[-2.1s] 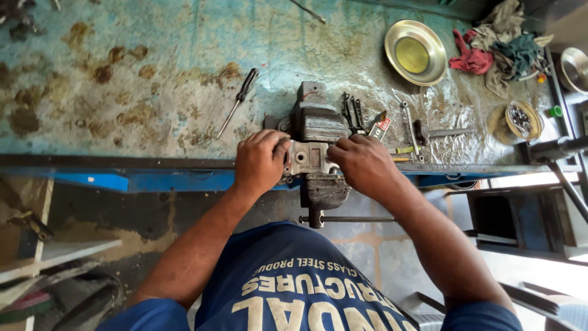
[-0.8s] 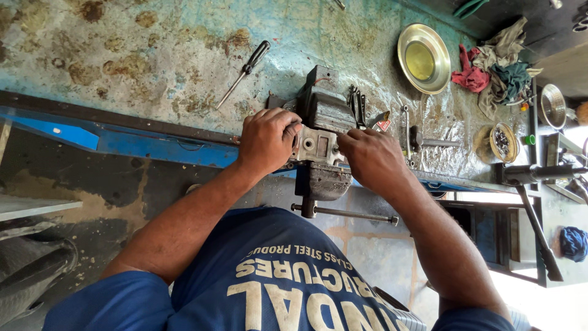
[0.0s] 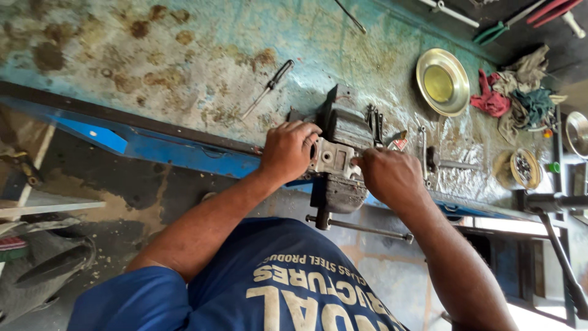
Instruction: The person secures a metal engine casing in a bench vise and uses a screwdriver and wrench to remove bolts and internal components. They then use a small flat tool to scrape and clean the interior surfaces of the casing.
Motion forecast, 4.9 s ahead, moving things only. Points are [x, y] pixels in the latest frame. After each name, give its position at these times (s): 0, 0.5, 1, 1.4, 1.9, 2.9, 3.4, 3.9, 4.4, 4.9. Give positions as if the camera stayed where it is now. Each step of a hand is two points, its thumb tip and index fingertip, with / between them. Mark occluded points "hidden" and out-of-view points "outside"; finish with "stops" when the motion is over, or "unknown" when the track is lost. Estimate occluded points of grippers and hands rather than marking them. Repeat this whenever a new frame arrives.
left hand: [315, 136]/[317, 132] [316, 133]/[317, 129] [318, 126]/[318, 124] [319, 125]/[319, 123] [315, 129]/[316, 126] [313, 129]/[313, 128] [313, 131]/[313, 129] [315, 129]/[315, 128] [317, 127]/[316, 125] [358, 152]/[359, 145]
right hand: [358, 165]/[363, 162] [357, 164]/[366, 155] [361, 151]/[364, 148] [356, 149]/[370, 153] [364, 149]/[359, 149] [353, 153]/[362, 154] [361, 153]/[360, 151] [359, 155]/[366, 153] [362, 153]/[364, 145] [356, 137]/[357, 125]

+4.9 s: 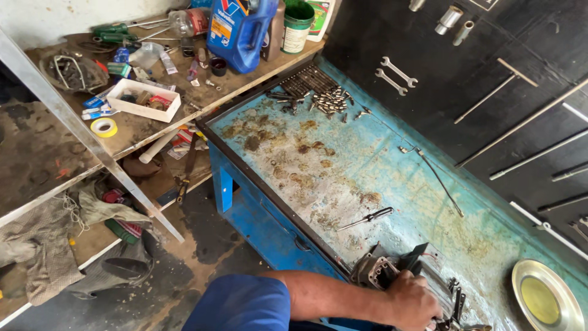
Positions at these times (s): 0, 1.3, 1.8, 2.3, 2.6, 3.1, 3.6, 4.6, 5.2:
short metal shaft pin: hidden [398, 309] [389, 303] [382, 301] hidden hidden hidden hidden hidden
left hand: [432, 325]/[435, 318] [399, 321]/[404, 305] [391, 313]/[385, 296] [383, 311]/[384, 298] [383, 312]/[384, 294] [382, 311]/[385, 297] [393, 307]/[396, 296] [404, 314]/[399, 303] [417, 314]/[412, 305]
right hand: [433, 308]/[437, 297] outside outside outside outside outside outside outside outside

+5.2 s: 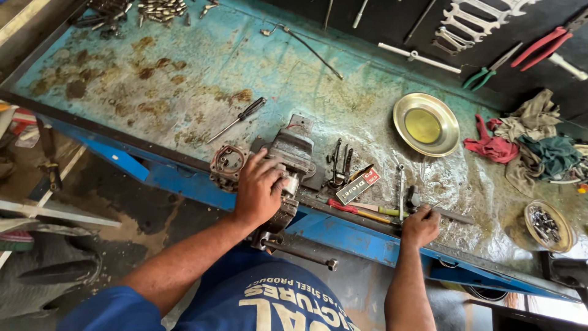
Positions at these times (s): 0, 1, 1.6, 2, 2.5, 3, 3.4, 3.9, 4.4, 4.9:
thin metal punch rod: [430, 212] [430, 215] [430, 212] [431, 209] [431, 209] [429, 210] [423, 227] [410, 261] [276, 206] [276, 195]
short metal shaft pin: hidden hidden hidden hidden hidden [219, 165] [197, 177] [201, 184] [187, 179] [194, 180]
left hand: [288, 179]/[282, 173] [286, 182]/[282, 176] [291, 179]/[285, 170] [290, 180]/[284, 174] [290, 177]/[281, 166] [224, 167]/[222, 165] [207, 183]/[205, 176] [209, 185]/[209, 179] [188, 175]/[190, 169] [192, 191]/[194, 185]
right hand: [432, 192]/[431, 201] [431, 194]/[428, 204] [430, 194]/[426, 201] [430, 193]/[426, 200] [429, 193]/[428, 199] [430, 191]/[430, 200] [434, 197]/[449, 193] [420, 270]/[428, 254] [272, 206]/[278, 203] [272, 193]/[283, 192]

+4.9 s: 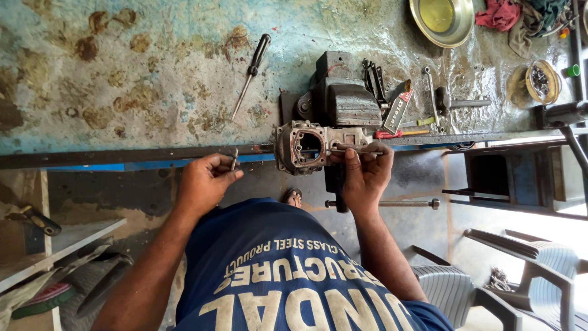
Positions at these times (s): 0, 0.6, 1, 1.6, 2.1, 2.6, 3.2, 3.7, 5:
thin metal punch rod: [356, 153] [347, 153] [351, 143] [351, 148] [354, 146] [365, 154] [360, 157] [355, 154] [329, 152]
short metal shaft pin: [234, 161] [262, 142] [282, 138] [273, 140] [298, 116] hidden hidden hidden [304, 140]
left hand: [240, 173]/[237, 166] [268, 156]/[265, 148] [288, 152]/[282, 146] [280, 152]/[277, 145] [298, 129]/[297, 128] [308, 141]/[306, 147] [316, 143]/[315, 145] [310, 141]/[315, 144] [303, 142]/[312, 135]
right hand: [351, 152]/[363, 148] [342, 152]/[351, 152] [346, 141]/[355, 141] [351, 146]/[360, 147] [348, 142]/[358, 143] [366, 151]/[376, 152] [360, 155]/[370, 155] [356, 153]/[367, 153] [336, 159]/[337, 154]

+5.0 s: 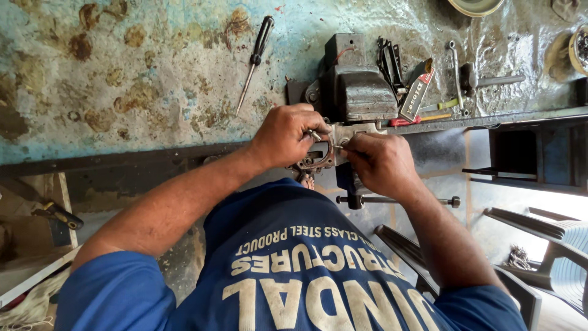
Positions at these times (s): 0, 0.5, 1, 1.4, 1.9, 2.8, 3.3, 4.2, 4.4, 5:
silver ring wrench: [458, 78] [458, 78] [458, 78] [458, 78] [458, 78] [424, 160] [395, 154] [374, 145] [386, 142] [391, 148]
thin metal punch rod: [342, 147] [345, 135] [292, 160] [253, 178] [294, 156] hidden hidden hidden hidden [273, 130]
short metal shaft pin: [314, 135] [288, 116] [270, 137] [255, 155] [276, 148] [318, 134] [319, 140] [321, 141] [318, 138] [219, 133]
left hand: [314, 137]/[323, 130] [310, 118]/[309, 115] [302, 189]/[316, 182] [248, 176]/[254, 171] [278, 150]/[282, 144] [332, 137]/[342, 131] [319, 134]/[338, 135] [316, 135]/[335, 137] [311, 134]/[326, 136] [235, 130]/[242, 125]
right hand: [349, 154]/[350, 149] [348, 148]/[349, 143] [327, 199]/[325, 189] [483, 112]/[484, 113] [450, 98]/[456, 93] [405, 207]/[417, 187] [383, 197]/[395, 181] [382, 191]/[386, 175] [391, 192]/[396, 175] [397, 195]/[401, 181]

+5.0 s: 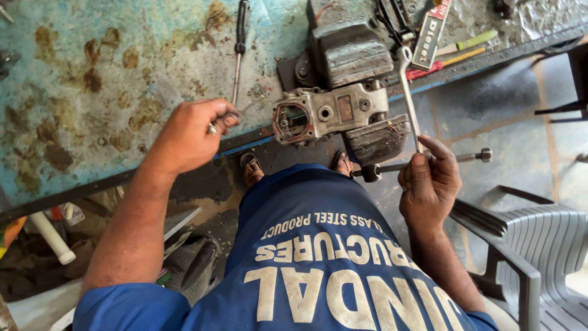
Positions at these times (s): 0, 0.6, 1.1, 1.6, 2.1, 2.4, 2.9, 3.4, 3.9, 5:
silver ring wrench: [410, 103] [519, 77] [491, 53] [466, 57] [466, 57] [466, 57] [466, 57] [466, 57] hidden hidden
red and black Diesel box: [430, 35] [430, 35] [430, 35] [430, 35] [430, 35] [430, 35] [432, 22] [455, 6] [317, 124] hidden
thin metal punch rod: [234, 112] [175, 93] [198, 105] [249, 120] [257, 111] [235, 107] [236, 107] [236, 107] hidden hidden
short metal shaft pin: [212, 128] [175, 115] [174, 131] [216, 154] [230, 131] [244, 119] [262, 103] stops
thin black rubber O-ring: hidden [218, 145] [220, 149] [293, 176] [397, 214] hidden hidden hidden hidden hidden
left hand: [229, 121]/[235, 115] [197, 98]/[208, 103] [191, 113]/[205, 112] [239, 137]/[250, 138] [256, 113]/[261, 114] [248, 95]/[245, 96] [253, 104]/[241, 82] [200, 139]/[197, 132] [313, 173]/[302, 135] outside
right hand: [418, 156]/[422, 139] [513, 148]/[523, 136] [488, 58]/[502, 47] [506, 182]/[517, 176] [425, 198]/[418, 200] [503, 9]/outside [403, 16]/outside [448, 4]/outside [331, 151]/[332, 119] [466, 93]/[497, 67]

